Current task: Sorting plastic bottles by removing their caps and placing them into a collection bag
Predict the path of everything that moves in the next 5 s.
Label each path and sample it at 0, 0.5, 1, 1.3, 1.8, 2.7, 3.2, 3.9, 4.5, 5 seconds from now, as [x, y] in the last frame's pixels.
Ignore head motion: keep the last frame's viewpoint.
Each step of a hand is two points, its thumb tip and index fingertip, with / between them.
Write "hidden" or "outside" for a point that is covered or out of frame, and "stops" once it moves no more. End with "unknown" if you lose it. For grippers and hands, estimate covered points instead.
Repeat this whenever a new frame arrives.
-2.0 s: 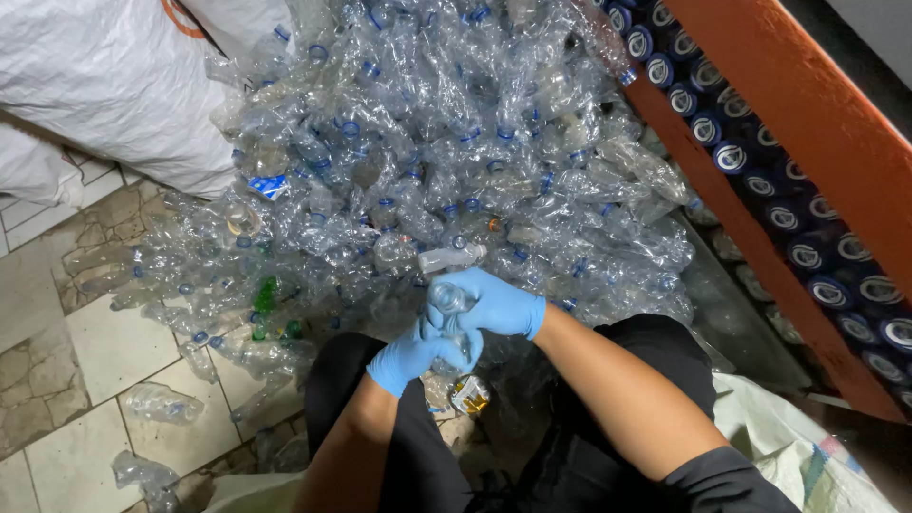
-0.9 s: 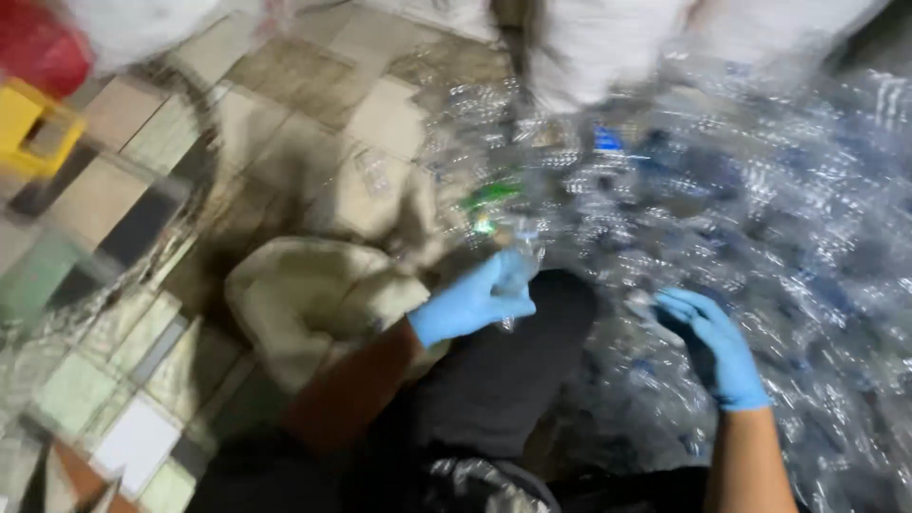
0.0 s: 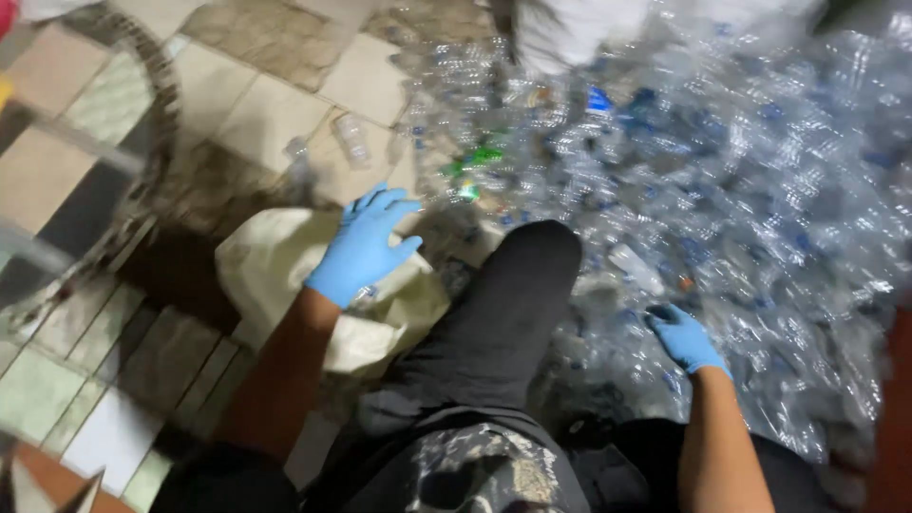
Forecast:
clear plastic bottle with blue neck ring: hidden hidden hidden hidden [717, 263] [684, 257] [668, 273] [728, 258] [685, 265] [688, 270]
left hand: [418, 244]/[422, 209] [634, 256]/[643, 232] [637, 281]/[628, 270] [668, 281]/[645, 272] [698, 253]/[704, 252] [653, 260]/[663, 250] [618, 311]/[627, 307] [668, 280]/[722, 234] [652, 294]/[638, 288] [658, 305]/[659, 298]
right hand: [638, 318]/[645, 308] [635, 337]/[661, 321] [654, 349]/[658, 344] [693, 300]/[697, 309] [749, 262]/[753, 249] [714, 242]/[720, 238] [681, 256]/[681, 242] [766, 240]/[767, 241] [696, 241]/[702, 233] [698, 250]/[702, 240]

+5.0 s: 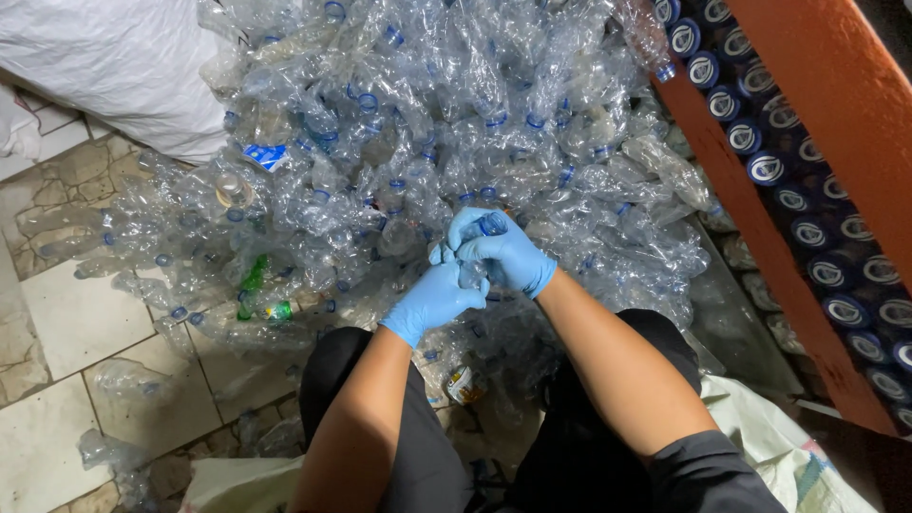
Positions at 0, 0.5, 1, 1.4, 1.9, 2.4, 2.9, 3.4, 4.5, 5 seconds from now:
clear plastic bottle with blue neck ring: [473, 259] [477, 278] [479, 274] [477, 244] [476, 227] [477, 239] [485, 256] [486, 257] [347, 311] outside
left hand: [486, 303]/[485, 286] [506, 341]/[504, 328] [500, 333]/[508, 334] [493, 291]/[477, 259] [463, 270]/[456, 209] [496, 261]/[470, 263] [498, 279]/[491, 268] [505, 285]/[497, 249] [366, 332]/[336, 302] outside
right hand: [455, 254]/[450, 239] [466, 295]/[455, 276] [461, 283]/[449, 267] [460, 218]/[461, 213] [484, 179]/[485, 189] [456, 213]/[454, 213] [469, 242]/[465, 233] [469, 255]/[463, 249] [445, 214]/[415, 202] [458, 302]/[455, 281]

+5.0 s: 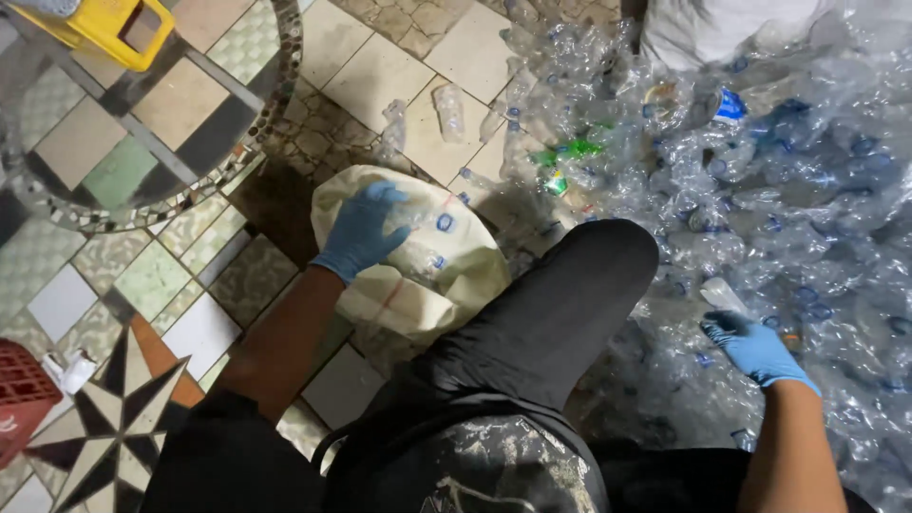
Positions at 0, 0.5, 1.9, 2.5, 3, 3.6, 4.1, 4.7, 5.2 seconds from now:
clear plastic bottle with blue neck ring: hidden hidden [775, 307] [792, 338] [797, 323] [803, 325] [775, 313] [770, 298] [775, 258]
left hand: [408, 228]/[405, 196] [509, 249]/[524, 207] [788, 293]/[790, 291] [739, 361]/[754, 354] [754, 354]/[754, 352] [783, 352]/[777, 358] [743, 337]/[750, 337] [741, 296]/[730, 305] [788, 280]/[769, 246]
right hand: [702, 326]/[708, 316] [733, 384]/[750, 384] [790, 317]/[803, 308] [810, 327]/[825, 307] [813, 300]/[823, 290] [852, 317]/[833, 275] [788, 303]/[802, 295] [775, 285]/[796, 289] [811, 268]/[841, 256]

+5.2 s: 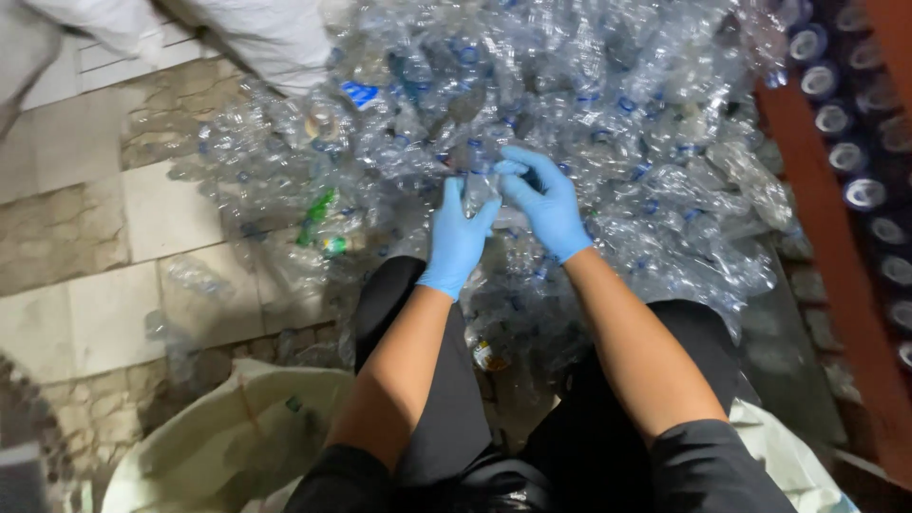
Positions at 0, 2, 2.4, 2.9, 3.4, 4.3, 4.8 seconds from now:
clear plastic bottle with blue neck ring: hidden hidden hidden hidden [519, 261] [504, 231] [507, 262]
left hand: [500, 199]/[470, 181] [545, 266]/[544, 267] [550, 294]/[559, 230] [521, 256]/[536, 230] [497, 263]/[501, 257] [521, 278]/[511, 276] [526, 281]/[521, 266]
right hand: [503, 177]/[509, 149] [566, 295]/[576, 266] [574, 252]/[579, 254] [543, 285]/[558, 251] [524, 276]/[530, 246] [492, 232]/[503, 198] [502, 237]/[504, 219]

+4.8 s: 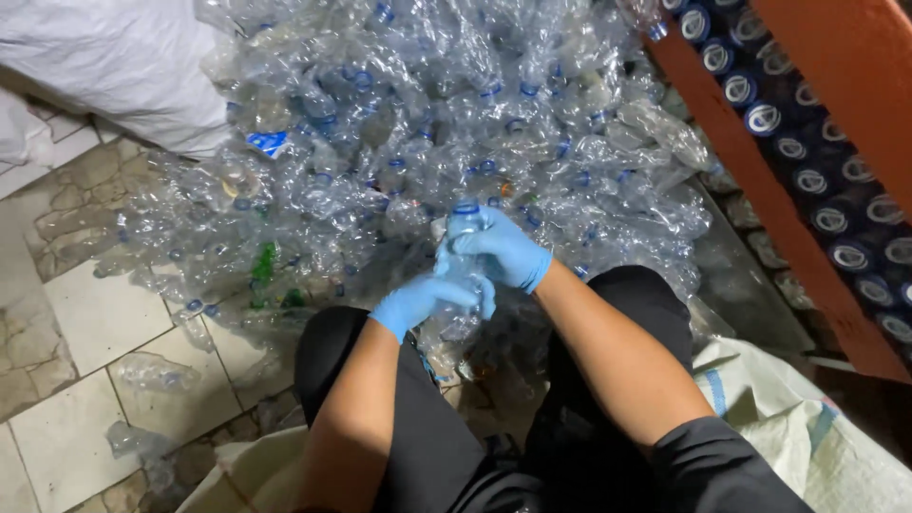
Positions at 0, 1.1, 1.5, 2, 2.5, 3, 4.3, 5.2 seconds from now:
clear plastic bottle with blue neck ring: [460, 271] [479, 259] [470, 265] [504, 209] [482, 224] [490, 266] [490, 219] [478, 231]
left hand: [485, 284]/[476, 270] [473, 332]/[479, 310] [478, 342]/[490, 328] [495, 278]/[478, 205] [496, 268]/[487, 249] [503, 333]/[492, 316] [468, 251]/[461, 214] [487, 263]/[479, 260]
right hand: [447, 249]/[444, 230] [476, 271]/[454, 253] [457, 255]/[441, 248] [501, 164]/[505, 155] [463, 196]/[464, 185] [476, 297]/[464, 272] [483, 182]/[485, 170] [451, 206]/[452, 186]

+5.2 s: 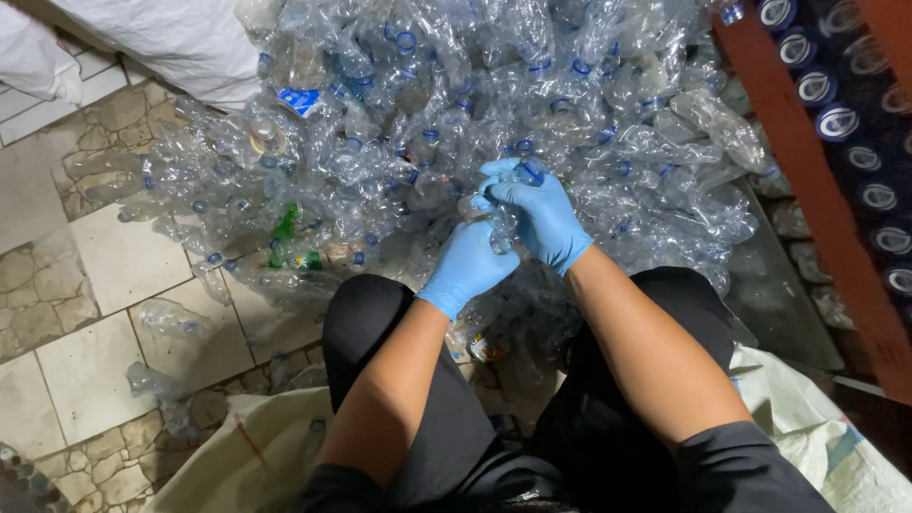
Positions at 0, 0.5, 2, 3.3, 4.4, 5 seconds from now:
clear plastic bottle with blue neck ring: [509, 217] [514, 241] [508, 221] [551, 391] [319, 377] [282, 490]
left hand: [513, 250]/[505, 247] [531, 276]/[537, 252] [503, 246]/[497, 248] [554, 351]/[555, 331] [367, 400]/[334, 380] [274, 502]/[243, 480]
right hand: [484, 189]/[487, 167] [491, 251]/[481, 224] [494, 213]/[500, 205] [551, 389]/[529, 390] [504, 239]/[496, 233] [522, 286]/[518, 270]

